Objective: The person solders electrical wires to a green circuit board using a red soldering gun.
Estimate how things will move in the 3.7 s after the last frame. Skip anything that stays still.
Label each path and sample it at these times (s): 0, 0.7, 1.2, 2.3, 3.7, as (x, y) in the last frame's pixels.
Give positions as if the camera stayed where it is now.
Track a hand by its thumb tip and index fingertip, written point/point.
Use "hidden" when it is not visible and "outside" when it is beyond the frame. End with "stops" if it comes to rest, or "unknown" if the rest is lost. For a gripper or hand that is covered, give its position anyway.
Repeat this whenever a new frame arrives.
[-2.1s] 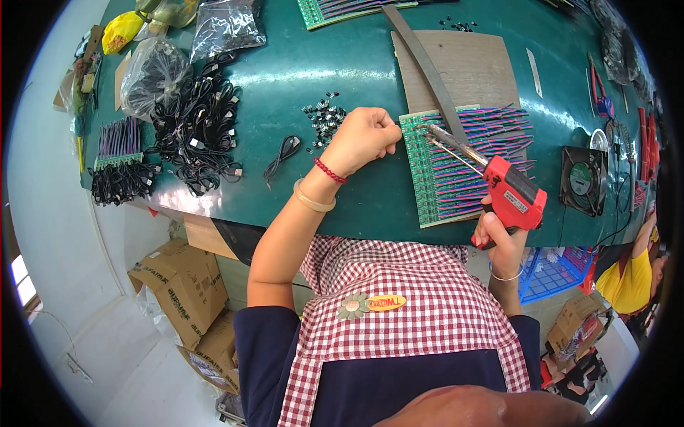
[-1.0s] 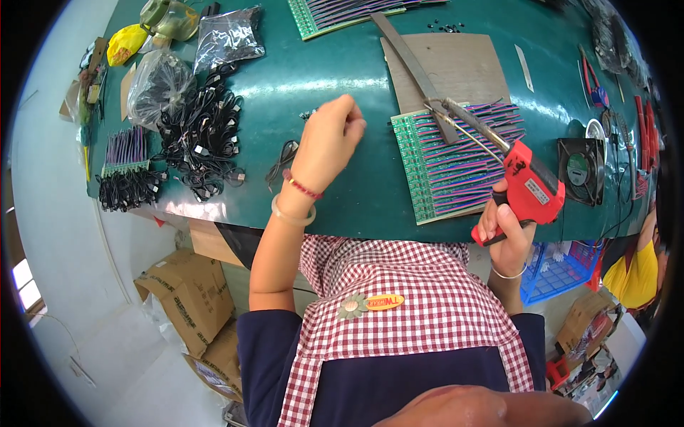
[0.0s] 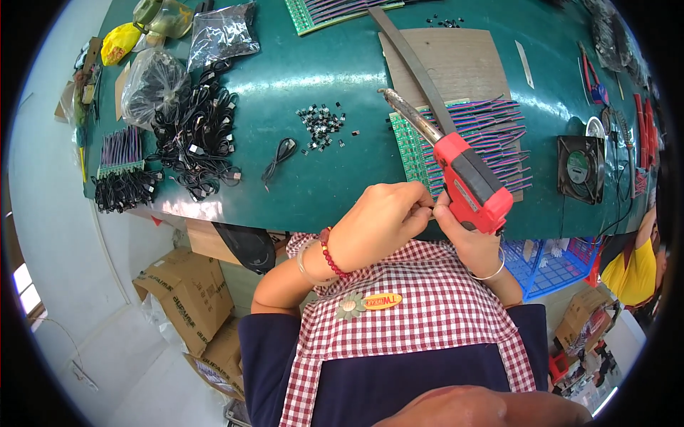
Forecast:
red soldering gun: (460, 165) (492, 183) (486, 183) (486, 186) (503, 186)
small black component with metal legs: (432, 209) (397, 138) stops
left hand: (424, 211)/(423, 203) (392, 140)/(388, 145) stops
right hand: (437, 212)/(441, 200) (479, 213)/(474, 193) (474, 213)/(472, 199) (472, 216)/(473, 220) (488, 215)/(487, 200)

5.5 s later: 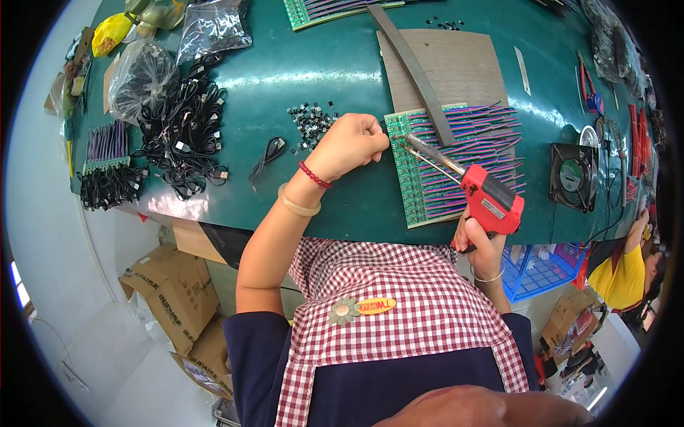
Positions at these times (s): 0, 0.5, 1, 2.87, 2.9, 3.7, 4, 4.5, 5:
red soldering gun: (480, 189) (490, 191) (497, 189) (491, 180) (491, 183) (478, 199) (478, 199) (477, 201) (484, 200)
left hand: (384, 143)/(379, 147) (383, 142)/(379, 147) (382, 142)/(378, 148) (388, 157)/(385, 164) (387, 153)/(383, 160) (385, 149)/(379, 157) stops
right hand: (468, 219)/(465, 214) (475, 221)/(470, 202) (484, 221)/(478, 199) (465, 214)/(470, 187) (467, 217)/(471, 191) (462, 230)/(463, 208) (461, 230)/(462, 209) (461, 231)/(461, 227) (465, 231)/(466, 209)

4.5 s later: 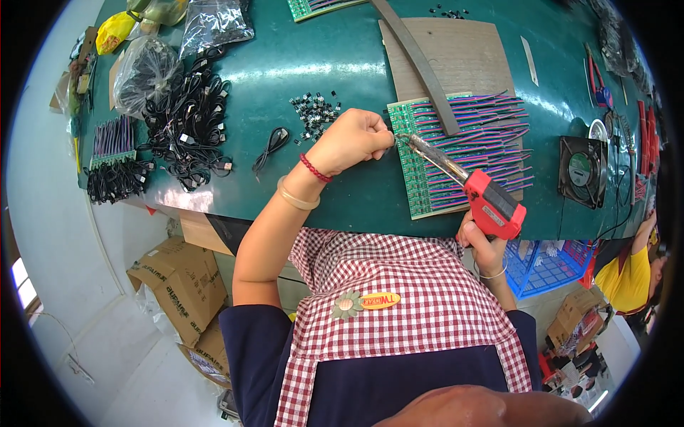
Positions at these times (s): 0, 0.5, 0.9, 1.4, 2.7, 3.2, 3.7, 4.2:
red soldering gun: (483, 193) (490, 193) (488, 192) (497, 190) (520, 188) (470, 157) (448, 172) (494, 195)
small black component with metal legs: hidden hidden hidden hidden hidden (424, 195) (424, 213) (397, 148)
right hand: (467, 224)/(467, 220) (471, 224)/(472, 201) (469, 221)/(471, 205) (477, 220)/(478, 195) (495, 221)/(492, 192) (434, 203)/(441, 185) (428, 214)/(433, 197) (473, 224)/(478, 200)

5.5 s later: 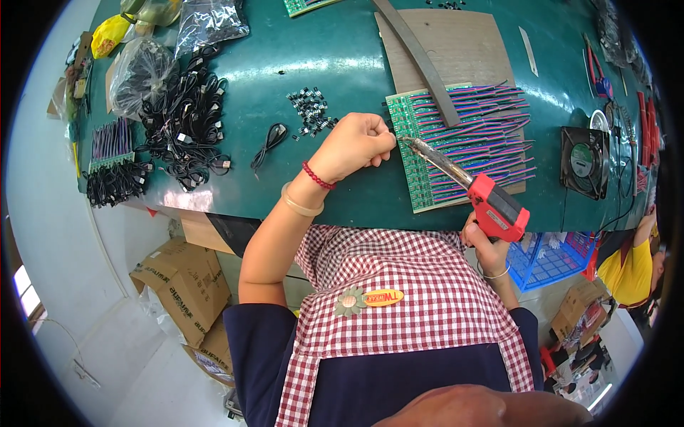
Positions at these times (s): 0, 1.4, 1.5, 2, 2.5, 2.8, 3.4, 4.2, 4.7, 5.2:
red soldering gun: (487, 197) (513, 190) (517, 188) (483, 180) (465, 184) (463, 181) (493, 202) (486, 202) (495, 204) (488, 201)
small black component with metal legs: (281, 73) (288, 73) (298, 81) (366, 140) (439, 217) (438, 213) (399, 149) stops
left hand: (392, 140)/(388, 147) (282, 73)/(278, 71) (286, 78)/(284, 75) (443, 232)/(453, 213) (430, 220)/(430, 212) (429, 214)/(428, 208) (395, 148)/(389, 155) stops
right hand: (469, 225)/(470, 217) (489, 217)/(491, 194) (492, 216)/(492, 191) (453, 222)/(461, 195) (443, 219)/(446, 210) (440, 217)/(446, 204) (473, 229)/(478, 205) (467, 229)/(471, 219) (473, 229)/(477, 208) (469, 228)/(473, 206)

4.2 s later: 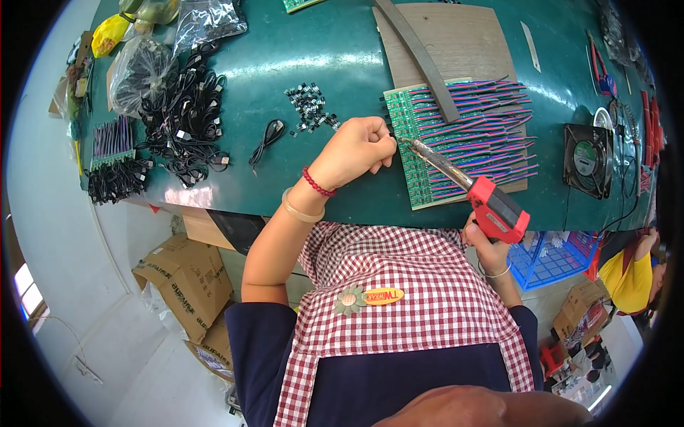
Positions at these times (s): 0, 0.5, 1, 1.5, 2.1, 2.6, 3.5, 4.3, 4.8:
red soldering gun: (487, 200) (496, 201) (489, 199) (503, 198) (508, 197) (516, 191) (494, 177) (498, 202) (494, 204)
small black component with metal legs: hidden hidden hidden hidden hidden hidden (450, 213) (401, 157) (401, 154)
left hand: (393, 143)/(386, 149) (393, 144)/(386, 150) (392, 144)/(386, 150) (391, 147)/(385, 153) (338, 127)/(333, 123) (342, 133)/(340, 128) (448, 216)/(449, 206) (397, 154)/(392, 159) (396, 151)/(390, 158)
right hand: (468, 227)/(471, 217) (473, 227)/(478, 205) (469, 226)/(474, 204) (479, 223)/(482, 200) (482, 223)/(486, 199) (489, 218)/(489, 193) (452, 213)/(460, 188) (478, 232)/(480, 207) (475, 232)/(477, 209)

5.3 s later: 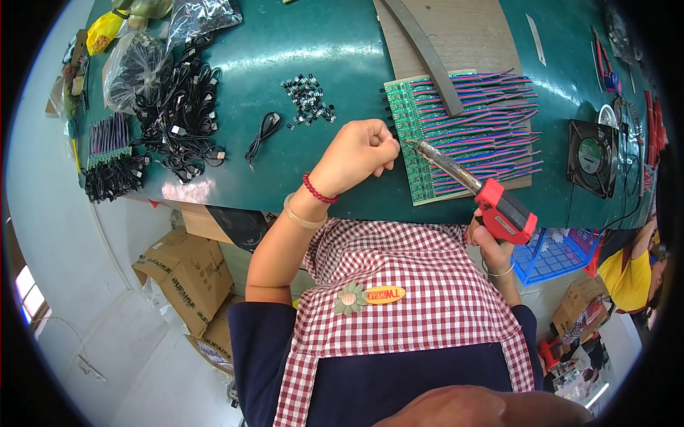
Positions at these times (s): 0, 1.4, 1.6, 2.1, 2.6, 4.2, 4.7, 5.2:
red soldering gun: (495, 202) (501, 203) (504, 203) (516, 201) (500, 187) (497, 207) (496, 207) (501, 211)
small black component with metal legs: hidden hidden hidden hidden (429, 195) (403, 155) (404, 154) hidden
left hand: (397, 146)/(390, 151) (395, 146)/(390, 152) (396, 145)/(390, 152) (335, 106)/(327, 104) (423, 189)/(426, 190) (397, 153)/(390, 158) (399, 152)/(390, 159) unknown
right hand: (473, 232)/(476, 211) (481, 230)/(482, 204) (482, 228)/(483, 202) (491, 226)/(492, 200) (448, 225)/(463, 184) (479, 234)/(479, 209) (477, 232)/(478, 219) (479, 237)/(480, 213)

